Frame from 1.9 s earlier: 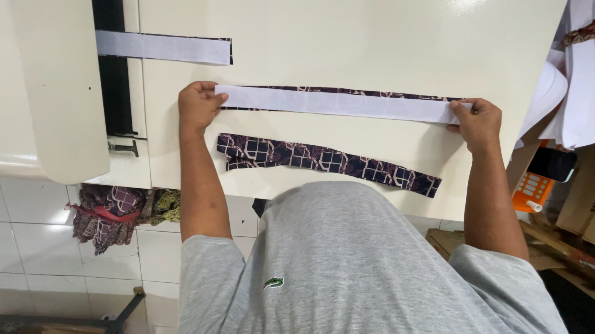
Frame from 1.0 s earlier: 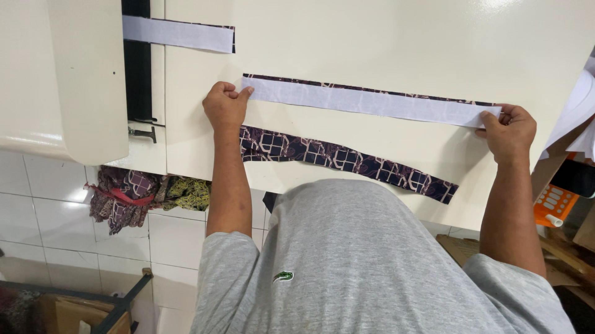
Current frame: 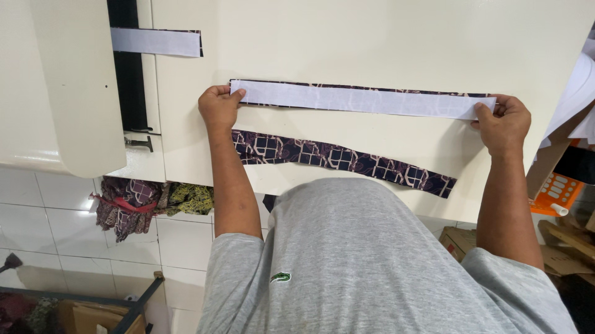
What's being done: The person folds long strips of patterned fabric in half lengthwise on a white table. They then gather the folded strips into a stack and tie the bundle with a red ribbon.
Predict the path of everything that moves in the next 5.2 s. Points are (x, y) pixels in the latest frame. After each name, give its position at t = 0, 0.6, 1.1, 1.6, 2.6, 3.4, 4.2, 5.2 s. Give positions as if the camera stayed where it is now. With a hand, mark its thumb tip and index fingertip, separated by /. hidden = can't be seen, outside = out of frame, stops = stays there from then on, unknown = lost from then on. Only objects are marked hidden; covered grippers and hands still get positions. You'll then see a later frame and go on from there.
white interfacing strip: (363, 100) (357, 93) (357, 92) (329, 97) (182, 108) (163, 66) stops
purple patterned fabric strip: (363, 90) (363, 90) (363, 90) (329, 98) (183, 108) (163, 68) stops
purple patterned fabric strip: (342, 158) (342, 158) (342, 158) (342, 158) (342, 158) (311, 158) (329, 86) (356, 57)
purple patterned fabric strip: hidden hidden hidden hidden hidden hidden (322, 161) (334, 124)
left hand: (243, 90)/(232, 90) (229, 92)/(214, 87) (226, 92)/(211, 86) (231, 95)/(226, 84) (158, 77)/(118, 85) (236, 144)/(224, 142) (216, 69)/(203, 56) (232, 119)/(215, 110)
right hand: (481, 104)/(487, 101) (470, 103)/(483, 102) (467, 106)/(475, 105) (459, 119)/(453, 114) (336, 124)/(339, 102) (378, 180)/(384, 171) (454, 98)/(462, 98) (463, 134)/(485, 121)

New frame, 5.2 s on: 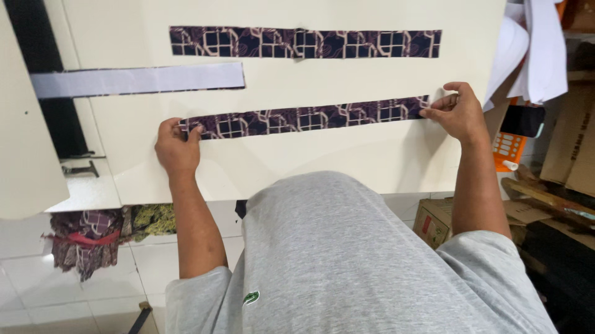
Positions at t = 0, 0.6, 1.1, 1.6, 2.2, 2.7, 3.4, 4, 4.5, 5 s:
purple patterned fabric strip: (305, 44) (305, 44) (305, 44) (305, 44) (305, 44) (305, 44) (313, 43) (238, 61) (128, 72) (80, 70)
purple patterned fabric strip: (305, 119) (307, 134) stops
white interfacing strip: hidden hidden (361, 160) (296, 84) (319, 55) (323, 56) (311, 47) (250, 56) (145, 65) (92, 65)
left hand: (198, 131)/(177, 124) (194, 135)/(170, 125) (341, 166)/(322, 149) (161, 81)/(156, 81) (188, 56)/(176, 56) (188, 57)/(176, 56) (218, 63)/(188, 53) (196, 58)/(140, 57) (96, 58)/(35, 69) (34, 50)/outside
right hand: (432, 108)/(450, 92) (513, 86)/(517, 85) (382, 168)/(371, 148) (415, 88)/(421, 84) (432, 57)/(451, 44) (434, 59)/(456, 46) (440, 51)/(458, 44) (393, 73)/(390, 64) (298, 79)/(298, 61) (261, 82)/(258, 63)

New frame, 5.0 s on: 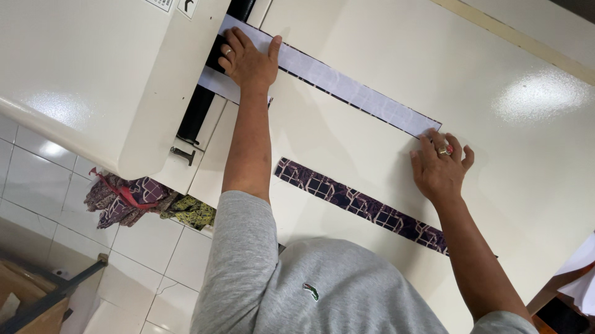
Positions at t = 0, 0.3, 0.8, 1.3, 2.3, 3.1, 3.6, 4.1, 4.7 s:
purple patterned fabric strip: (327, 80) (331, 79) (383, 85) stops
purple patterned fabric strip: (377, 212) (377, 212) (391, 198) (428, 190) (428, 190) (428, 190) (428, 190) (428, 190) (433, 185)
white interfacing strip: (327, 78) (331, 77) (382, 84) stops
white interfacing strip: hidden hidden hidden hidden (507, 231) (412, 192) (415, 183) (414, 183) (421, 180)
left hand: (279, 40)/(233, 30) (297, 48)/(251, 30) (327, 158)/(293, 132) (338, 166)/(315, 138) (445, 264)/(454, 207) (313, 141)/(311, 135) (319, 133)/(310, 130) (319, 133)/(308, 130) (345, 149)/(324, 129)
right hand: (416, 154)/(423, 140) (427, 177)/(436, 164) (486, 251)/(518, 252) (576, 278)/(571, 280) (517, 281)/(512, 269) (509, 244)/(508, 242) (505, 229)/(506, 232) (503, 228)/(508, 233) (482, 233)/(491, 230)

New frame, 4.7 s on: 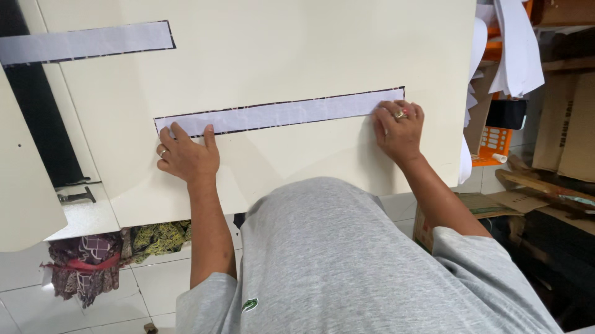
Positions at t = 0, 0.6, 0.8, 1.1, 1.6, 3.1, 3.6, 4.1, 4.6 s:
purple patterned fabric strip: (283, 115) (243, 124) (189, 120) (139, 102) (135, 94) (354, 208) (354, 208) hidden hidden
white interfacing strip: (283, 114) (248, 121) (197, 115) (147, 100) (143, 92) (354, 208) (354, 208) hidden hidden
left hand: (208, 131)/(174, 127) (190, 135)/(158, 128) (149, 118)/(112, 119) (107, 96)/(62, 101) (97, 84)/(54, 96) outside outside outside outside
right hand: (376, 118)/(380, 109) (347, 134)/(350, 114) (312, 131)/(311, 112) (271, 118)/(268, 98) (270, 112)/(269, 92) (327, 291)/(323, 283) outside outside (274, 221)/(275, 222)

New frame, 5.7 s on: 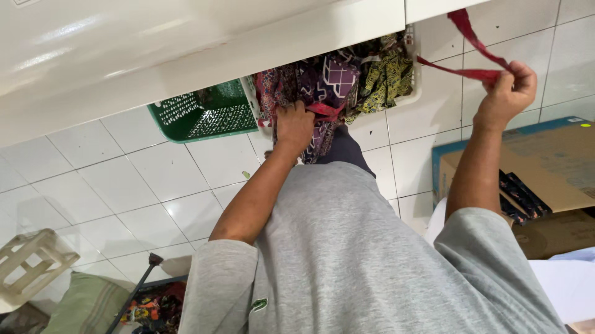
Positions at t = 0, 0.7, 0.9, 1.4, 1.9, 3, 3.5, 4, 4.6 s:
purple fabric bundle with red tie: (314, 104) (274, 196) (243, 263) (245, 333) (215, 326) outside outside stops
red ribbon: (491, 72) (449, 123) (370, 173) (344, 207) (337, 109) (467, 63) (286, 37) outside outside
left hand: (310, 124)/(307, 118) (291, 194)/(284, 199) (272, 230)/(269, 240) (266, 267)/(265, 274) (226, 260)/(225, 264) (244, 13)/outside (257, 96)/(249, 115) (237, 81)/(177, 76) (237, 91)/(212, 84)
right hand: (505, 73)/(508, 66) (449, 96)/(442, 95) (378, 121)/(373, 122) (343, 142)/(337, 138) (353, 81)/(348, 81) (441, 100)/(435, 94) (341, 56)/(339, 51) (312, 5)/outside (284, 60)/(283, 54)

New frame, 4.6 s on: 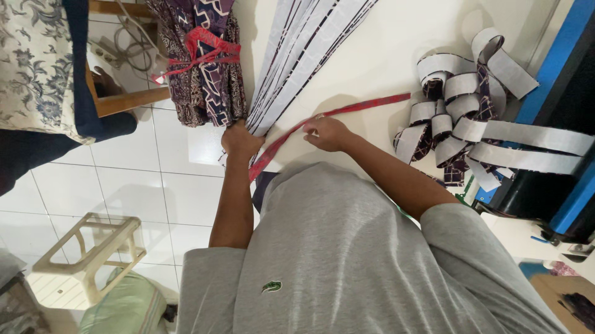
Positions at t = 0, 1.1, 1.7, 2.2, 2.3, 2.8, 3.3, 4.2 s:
red ribbon: (316, 118) (369, 103) (369, 103) (369, 103) (369, 103) (371, 78) (391, 116) (391, 116)
stack of white-backed fabric strips: (297, 51) (313, 73) (326, 55) (302, 58) (297, 83) (256, 244) (244, 242) (230, 170)
left hand: (261, 140)/(244, 127) (285, 61)/(314, 59) (307, 79)/(303, 77) (240, 76)/(285, 45) (232, 102)/(287, 47) (100, 298)/(95, 148) (318, 278)/(276, 171) (185, 258)/(210, 96)
right hand: (306, 138)/(306, 132) (324, 122)/(320, 105) (321, 118)/(318, 105) (307, 140)/(300, 116) (307, 159)/(294, 134) (374, 109)/(387, 101) (342, 191)/(330, 115) (318, 184)/(324, 91)

